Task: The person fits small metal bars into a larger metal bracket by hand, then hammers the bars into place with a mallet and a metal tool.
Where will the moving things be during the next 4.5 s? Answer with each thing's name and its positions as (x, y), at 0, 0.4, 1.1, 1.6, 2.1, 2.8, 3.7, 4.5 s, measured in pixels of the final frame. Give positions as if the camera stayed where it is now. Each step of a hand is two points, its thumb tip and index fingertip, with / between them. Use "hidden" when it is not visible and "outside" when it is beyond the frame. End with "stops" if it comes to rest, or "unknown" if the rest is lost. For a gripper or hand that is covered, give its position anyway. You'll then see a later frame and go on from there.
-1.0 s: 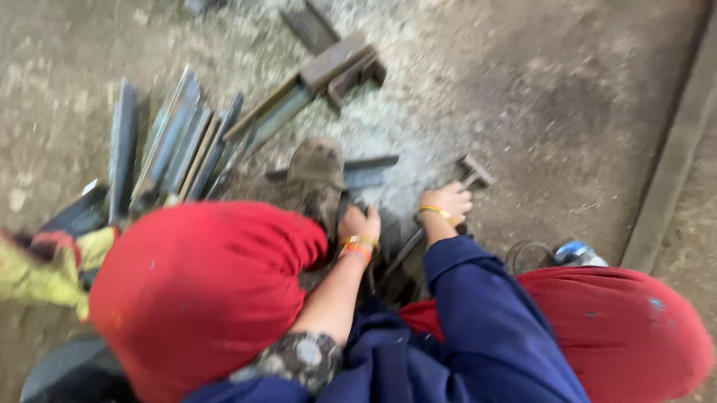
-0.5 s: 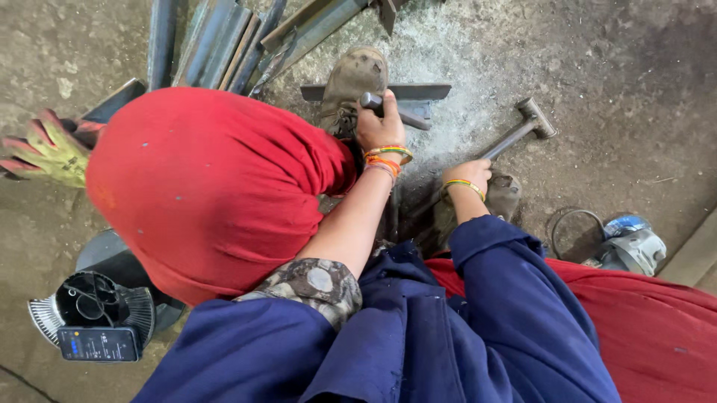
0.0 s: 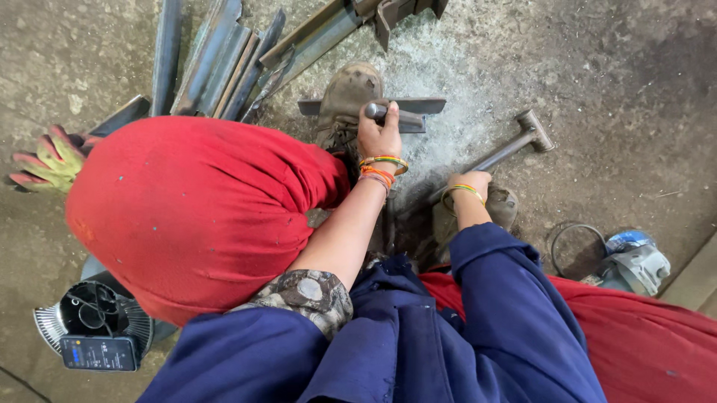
ball-peen hammer with metal handle: (501, 153) (508, 151) (545, 63) (370, 173) (399, 146) (382, 154) stops
cylindrical steel punch: (393, 115) (393, 115) (390, 120) (397, 122) (403, 127) (404, 122) (402, 124) (413, 129)
left hand: (394, 104)/(384, 106) (394, 101)/(382, 105) (394, 110)/(389, 108) (397, 112)/(391, 109) (401, 117)/(391, 115) (403, 114)/(389, 118) (401, 115)/(389, 116) (426, 123)/(412, 126)
right hand: (460, 176)/(475, 177) (493, 153)/(489, 156) (509, 114)/(523, 119) (389, 196)/(409, 185) (410, 176)/(430, 170) (395, 183)/(415, 176) (398, 183)/(418, 181) (400, 187)/(418, 175)

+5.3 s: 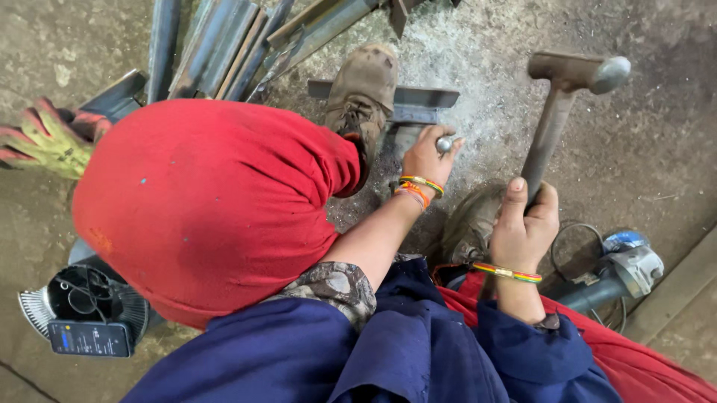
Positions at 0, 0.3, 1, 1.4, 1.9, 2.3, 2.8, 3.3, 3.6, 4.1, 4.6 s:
ball-peen hammer with metal handle: (547, 137) (540, 133) (546, 139) (527, 148) (528, 152) (554, 152) (518, 157) (490, 157) (571, 164) (516, 163) (487, 154)
cylindrical steel punch: (444, 144) (424, 122) (453, 121) (456, 113) (460, 99) (461, 92) (464, 100) (460, 102) (466, 105) (463, 106) (461, 110)
left hand: (461, 141)/(450, 131) (450, 111)/(440, 117) (478, 117)/(460, 107) (477, 110)/(457, 108) (465, 109)/(457, 91) (465, 109)/(457, 89) (463, 113)/(461, 90) (468, 113)/(463, 91) (467, 117)/(467, 93) (467, 116)/(464, 93) (466, 121)/(467, 99)
right hand: (518, 181)/(516, 192) (516, 176)/(512, 188) (521, 184)/(516, 191) (507, 188)/(506, 194) (510, 190)/(507, 206) (527, 189)/(523, 202) (495, 192)/(509, 196) (481, 184)/(498, 196) (515, 199)/(521, 202) (495, 194)/(504, 199) (479, 182)/(494, 194)

